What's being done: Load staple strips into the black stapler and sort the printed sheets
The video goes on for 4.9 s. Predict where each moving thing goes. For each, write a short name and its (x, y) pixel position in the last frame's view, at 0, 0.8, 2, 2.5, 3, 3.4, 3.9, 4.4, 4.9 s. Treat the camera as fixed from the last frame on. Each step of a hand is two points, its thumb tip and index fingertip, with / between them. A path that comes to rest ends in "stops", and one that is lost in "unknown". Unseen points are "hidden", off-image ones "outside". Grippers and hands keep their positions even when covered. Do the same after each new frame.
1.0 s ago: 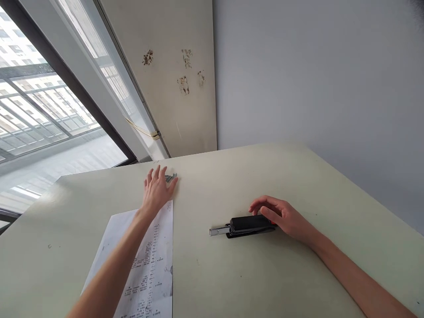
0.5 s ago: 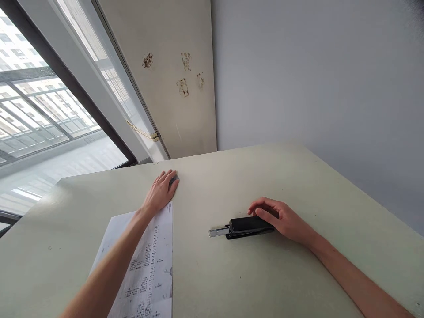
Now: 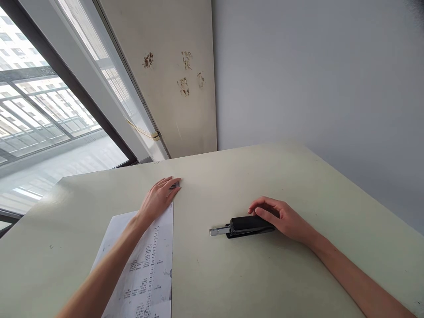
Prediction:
silver staple strip: hidden (196, 199) (219, 225) (221, 229) (221, 230) (221, 230) (220, 231) (220, 231) (224, 230)
left hand: (180, 187)/(181, 181) (195, 189)/(202, 198) (226, 226)/(225, 227) (224, 230)/(224, 231) (224, 231)/(221, 232) (224, 231)/(221, 232) (210, 234)/(209, 229) (210, 235)/(199, 229) (218, 232)/(206, 231)
right hand: (254, 208)/(251, 215) (255, 207)/(251, 214) (253, 207)/(251, 214) (254, 207)/(252, 214) (253, 208)/(251, 215) (253, 208)/(251, 215) (253, 214)/(251, 217) (251, 230)/(250, 223) (248, 229)/(249, 223)

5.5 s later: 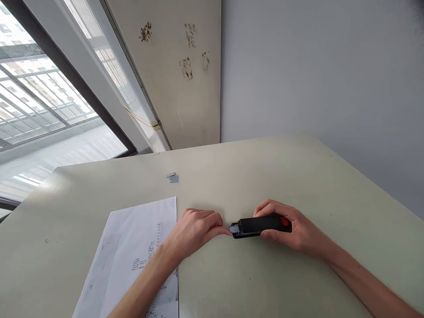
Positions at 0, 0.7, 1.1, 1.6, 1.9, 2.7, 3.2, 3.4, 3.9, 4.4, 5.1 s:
printed white paper sheets: (132, 259) (132, 259) (132, 259) (132, 259) (132, 259) (132, 259) (132, 259) (132, 259) (132, 259) (132, 259) (121, 292)
left hand: (230, 228)/(219, 231) (235, 228)/(222, 234) (235, 228)/(223, 234) (237, 228)/(223, 234) (237, 227)/(224, 234) (236, 242)/(226, 241) (229, 236)/(227, 241) (211, 211)/(208, 218) (170, 185)/(169, 185) (171, 184)/(170, 184) (155, 200)/(151, 205)

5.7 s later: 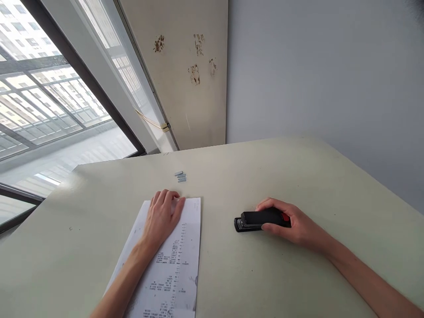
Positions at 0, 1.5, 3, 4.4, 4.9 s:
black stapler with orange button: (262, 220) (262, 220) (263, 222) (248, 230) (260, 224)
printed white paper sheets: (159, 259) (208, 269) (206, 275) (208, 280) (208, 283)
left hand: (182, 199)/(179, 201) (216, 217)/(209, 231) (218, 222)/(209, 235) stops
right hand: (262, 224)/(260, 218) (261, 224)/(259, 219) (262, 227)/(260, 220) (219, 195)/(221, 193) (219, 199)/(221, 198)

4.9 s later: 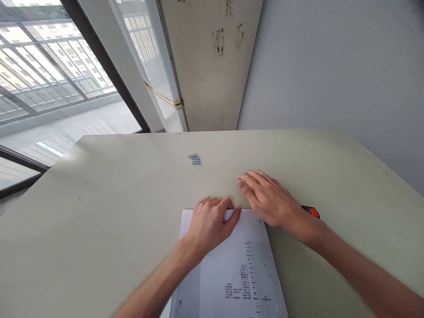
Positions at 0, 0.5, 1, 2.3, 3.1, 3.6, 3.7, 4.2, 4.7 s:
printed white paper sheets: (229, 266) (229, 269) (228, 269) (222, 262) (230, 253) (237, 251) (235, 253) (238, 254) (283, 243)
left hand: (236, 209)/(228, 219) (236, 209)/(228, 221) (236, 209)/(229, 220) (231, 205)/(223, 215) (227, 200)/(221, 215) (228, 204)/(224, 217) (228, 204)/(224, 216) (232, 204)/(225, 215) (218, 196)/(211, 200)
right hand: (241, 183)/(238, 183) (238, 188)/(240, 181) (236, 189)/(238, 178) (306, 187)/(289, 195) (293, 236)/(285, 226) (275, 245)/(278, 247) (275, 241)/(279, 249) (277, 240)/(279, 251) (305, 207)/(306, 216)

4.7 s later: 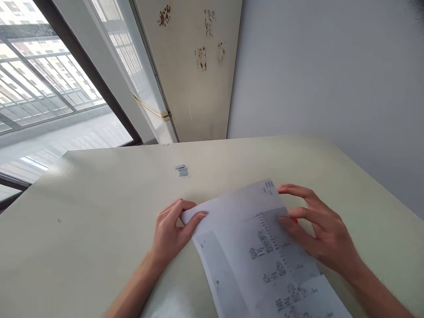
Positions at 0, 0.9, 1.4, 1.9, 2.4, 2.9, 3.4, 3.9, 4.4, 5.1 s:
black stapler with orange button: (268, 221) (268, 221) (268, 221) (268, 221) (268, 221) (267, 220) (259, 225) stops
printed white paper sheets: (262, 258) (361, 238) (355, 217) (361, 215) (356, 215) stops
left hand: (201, 211)/(195, 216) (218, 223)/(219, 223) (220, 221)/(220, 222) (219, 220)/(220, 222) (220, 220)/(220, 225) (219, 220)/(218, 227) (229, 230)/(224, 226) (228, 229)/(224, 226) (234, 243)/(222, 203) (223, 229)/(224, 214)
right hand: (284, 218)/(285, 227) (310, 190)/(308, 188) (299, 189)/(297, 178) (306, 183)/(301, 175) (289, 209)/(276, 198) (265, 224)/(261, 219) (258, 234)/(253, 221) (277, 198)/(276, 214) (275, 200)/(275, 217) (269, 213)/(265, 214)

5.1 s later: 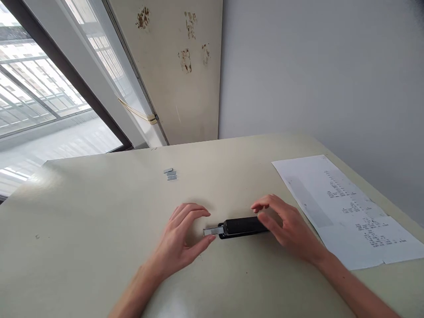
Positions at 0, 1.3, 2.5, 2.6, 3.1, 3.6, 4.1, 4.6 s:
black stapler with orange button: (246, 227) (245, 249) (248, 214) stops
silver staple strip: (214, 231) hidden (213, 246) (216, 251) (220, 255) (219, 259) (221, 255) (262, 209)
left hand: (211, 234)/(211, 219) (194, 211)/(211, 209) (204, 218)/(225, 221) (208, 220)/(231, 223) (210, 220)/(235, 225) (209, 217)/(234, 225) (207, 216)/(232, 223) (205, 215)/(228, 221)
right hand: (256, 215)/(253, 215) (238, 233)/(233, 240) (236, 249)/(229, 248) (231, 253)/(225, 253) (230, 249)/(224, 249) (231, 251)/(227, 258) (229, 252)/(223, 248) (267, 211)/(264, 206)

